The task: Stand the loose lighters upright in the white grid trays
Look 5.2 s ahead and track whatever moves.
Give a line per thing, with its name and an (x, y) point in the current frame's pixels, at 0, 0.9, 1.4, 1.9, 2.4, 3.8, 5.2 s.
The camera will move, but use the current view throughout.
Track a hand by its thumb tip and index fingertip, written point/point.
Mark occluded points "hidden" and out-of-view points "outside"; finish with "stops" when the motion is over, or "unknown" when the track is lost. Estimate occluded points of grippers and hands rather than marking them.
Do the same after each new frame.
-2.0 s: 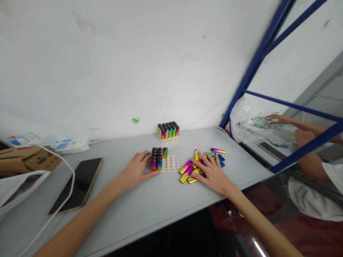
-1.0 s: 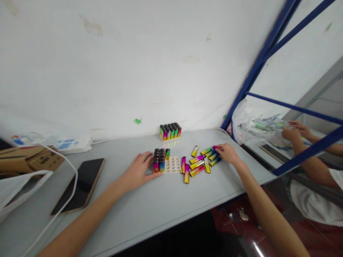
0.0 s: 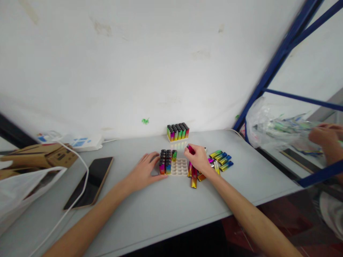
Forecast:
magenta and gold lighter: (191, 150) (177, 158) (174, 160) stops
blue and gold lighter: (225, 160) (225, 160) (225, 160) (225, 160) (220, 154) (191, 144) (184, 157)
blue and gold lighter: (227, 166) (227, 166) (227, 166) (226, 167) (226, 169) (235, 175) (235, 175)
right hand: (184, 150)/(190, 156) (174, 159)/(179, 163) (172, 159)/(181, 162) (220, 155)/(227, 153) (219, 154)/(222, 150) (185, 137)/(189, 147) (178, 149)/(183, 157)

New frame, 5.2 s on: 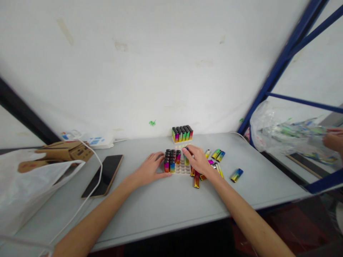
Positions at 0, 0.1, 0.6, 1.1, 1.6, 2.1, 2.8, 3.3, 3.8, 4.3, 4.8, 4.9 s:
blue and gold lighter: (187, 156) (183, 158) (179, 160) (178, 160) (178, 160) (178, 160) (178, 160) hidden hidden hidden hidden hidden
silver and gold lighter: (207, 153) (207, 153) (207, 153) (203, 150) (199, 148) (196, 148) (190, 147) (182, 161) (178, 165) stops
right hand: (182, 148)/(187, 157) (178, 154)/(187, 162) (175, 161)/(182, 164) (193, 147)/(197, 151) (200, 149)/(199, 145) unknown

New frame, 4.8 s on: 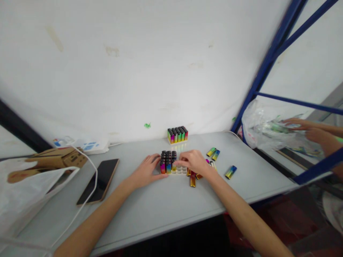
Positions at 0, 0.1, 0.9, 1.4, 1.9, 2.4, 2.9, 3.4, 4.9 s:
magenta and gold lighter: (192, 179) (192, 179) (192, 174) (192, 156) (187, 148) (187, 152) (180, 166) (174, 166) (174, 167)
blue and gold lighter: (215, 155) (215, 155) (215, 155) (215, 155) (215, 155) (215, 155) (215, 155) (215, 155) (209, 145)
right hand: (174, 161)/(184, 164) (184, 154)/(191, 160) (190, 185)/(190, 165) (190, 156)/(189, 146) (182, 146)/(184, 152) (180, 149)/(186, 157) (174, 162)/(186, 168) (170, 173)/(180, 172) (207, 147)/(207, 146)

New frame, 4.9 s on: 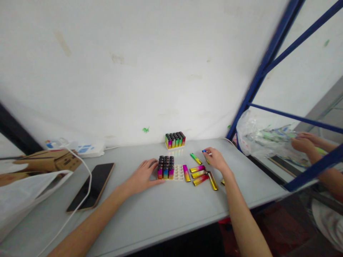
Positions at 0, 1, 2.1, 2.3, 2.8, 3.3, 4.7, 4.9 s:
blue and gold lighter: (206, 151) (188, 159) (179, 159) (178, 162) stops
green and gold lighter: (196, 158) (196, 158) (196, 158) (196, 158) (196, 158) (194, 156) (187, 160) (184, 157)
right hand: (204, 153)/(203, 152) (183, 157)/(188, 165) (180, 160)/(180, 163) (178, 163)/(178, 166) (176, 165)/(177, 167) (195, 156)/(195, 152) (188, 149)/(181, 157) (180, 156)/(181, 158)

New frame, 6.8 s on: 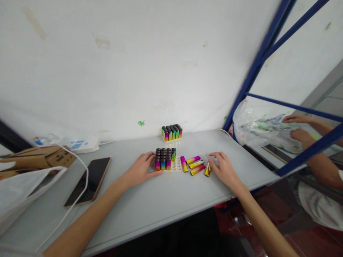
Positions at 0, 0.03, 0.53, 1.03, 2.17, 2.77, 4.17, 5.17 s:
silver and gold lighter: (208, 169) (208, 169) (204, 164) (199, 149) (182, 145) (181, 149) (174, 160) (174, 160)
magenta and gold lighter: (184, 164) (184, 164) (184, 164) (184, 164) (184, 164) (184, 164) (184, 164) (184, 150)
right hand: (210, 160)/(208, 157) (210, 160)/(208, 158) (203, 161)/(203, 156) (192, 145)/(192, 144) (179, 142)/(181, 151) (177, 148)/(183, 156) (189, 146)/(190, 152) (182, 148)/(181, 142)

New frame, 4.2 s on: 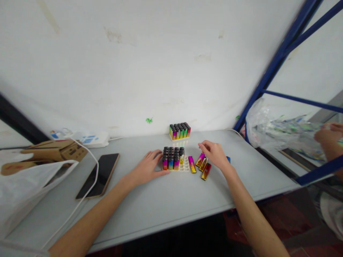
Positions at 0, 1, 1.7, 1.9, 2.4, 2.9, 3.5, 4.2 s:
magenta and gold lighter: (192, 164) (193, 149) (191, 152) (191, 154) (191, 152) (184, 159) (182, 161) (181, 162)
right hand: (198, 145)/(199, 151) (191, 148)/(190, 141) (188, 142)/(191, 158) (188, 145)/(193, 159) (192, 142)/(186, 154) (181, 155)/(187, 157) (179, 162)/(184, 162) (212, 139)/(212, 143)

